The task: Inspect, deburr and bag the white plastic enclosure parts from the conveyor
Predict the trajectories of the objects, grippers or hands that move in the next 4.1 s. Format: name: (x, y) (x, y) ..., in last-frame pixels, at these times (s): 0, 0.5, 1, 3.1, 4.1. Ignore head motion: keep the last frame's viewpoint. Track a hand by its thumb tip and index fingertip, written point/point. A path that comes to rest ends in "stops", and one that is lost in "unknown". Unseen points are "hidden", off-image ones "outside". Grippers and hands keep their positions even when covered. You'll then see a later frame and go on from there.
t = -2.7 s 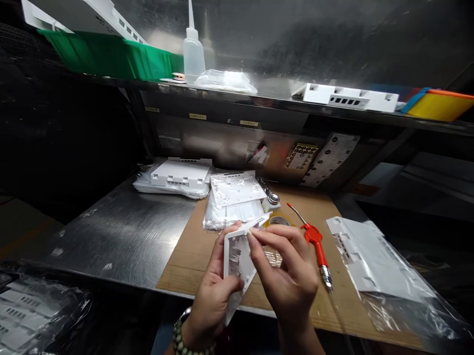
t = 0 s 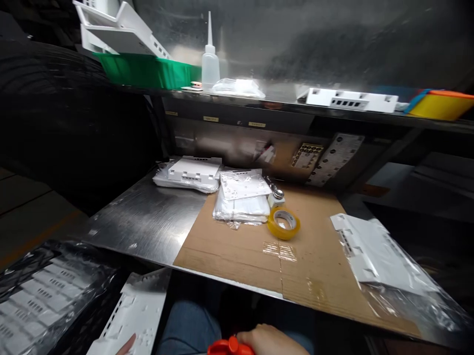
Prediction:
white plastic enclosure cover: hidden hidden (210, 264) (246, 255) (312, 247)
orange air blow gun: (231, 347) (307, 258) (312, 232) stops
right hand: outside (312, 255)/(288, 262) (309, 238)/(307, 235) (299, 236)/(286, 233) (334, 283)/(352, 274)

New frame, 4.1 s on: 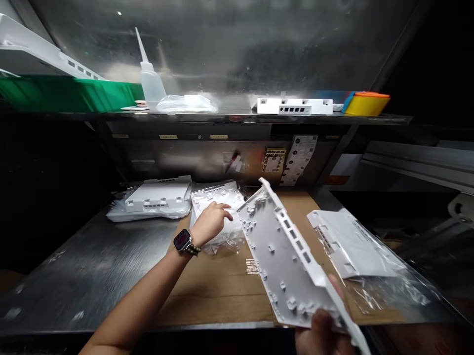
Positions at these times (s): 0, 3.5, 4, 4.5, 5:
white plastic enclosure cover: (290, 261) (356, 240) stops
white plastic enclosure cover: hidden outside (237, 272) (215, 281) (234, 284)
clear plastic bag: (226, 232) (369, 257) stops

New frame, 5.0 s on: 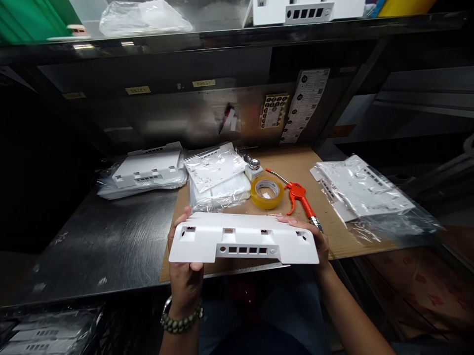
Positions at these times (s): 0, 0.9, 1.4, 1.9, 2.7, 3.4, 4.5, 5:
white plastic enclosure cover: (244, 240) hidden hidden hidden (188, 225) (199, 220) (209, 241) (210, 236)
small white cotton wipe: (266, 195) (266, 195) (263, 169) (252, 162) (210, 226) (226, 241) (278, 210) (303, 196)
right hand: (291, 239)/(292, 224) (270, 192)/(269, 193) (263, 172)/(263, 172) (257, 161)/(254, 165) (217, 230)/(209, 223) (233, 240)/(230, 236) (278, 212)/(272, 209) (303, 200)/(301, 197)

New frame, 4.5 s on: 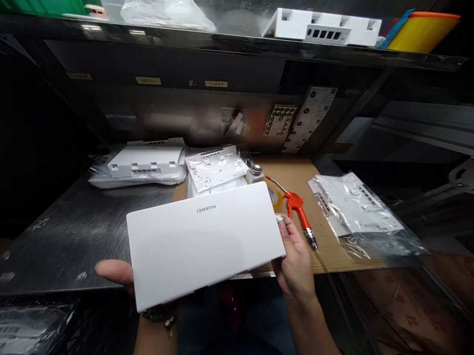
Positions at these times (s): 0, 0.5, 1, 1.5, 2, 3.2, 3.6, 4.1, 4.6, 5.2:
white plastic enclosure cover: (205, 243) (206, 238) (232, 230) (244, 243) (224, 215) (200, 224) (202, 226) (202, 239) (214, 250) (230, 239)
small white cotton wipe: (279, 218) (306, 206) (287, 210) (321, 238) (247, 248) (273, 220) (273, 224) (288, 205) (280, 193) (253, 204)
right hand: (279, 220)/(272, 216) (305, 211)/(302, 208) (288, 215)/(286, 214) (322, 239)/(312, 231) (257, 251)/(252, 241) (282, 222)/(277, 218) (279, 228)/(274, 223) (290, 209)/(285, 206) (286, 198)/(281, 193) (264, 208)/(261, 201)

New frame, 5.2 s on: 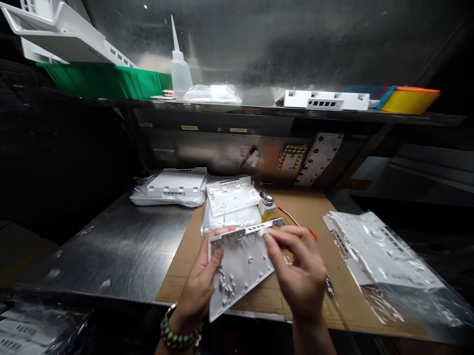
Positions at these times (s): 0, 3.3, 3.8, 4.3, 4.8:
white plastic enclosure cover: (241, 264) hidden hidden (267, 301) (337, 273)
orange air blow gun: (311, 235) outside (321, 238) (325, 240) (325, 240)
small white cotton wipe: (262, 233) (278, 233) stops
right hand: (272, 238)/(270, 232) outside (317, 235)/(320, 235) (318, 297)/(298, 288) (395, 305)/(368, 285)

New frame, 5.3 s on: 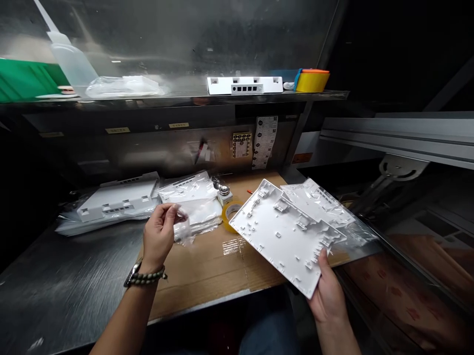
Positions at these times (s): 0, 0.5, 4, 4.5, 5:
white plastic enclosure cover: (285, 235) (205, 299) hidden hidden (75, 275)
white plastic enclosure cover: hidden hidden hidden outside (197, 251)
clear plastic bag: (191, 219) (227, 226) hidden hidden (82, 281)
left hand: (176, 206)/(179, 206) (225, 232)/(210, 225) unknown
right hand: (320, 245)/(307, 237) (250, 253)/(238, 248) unknown

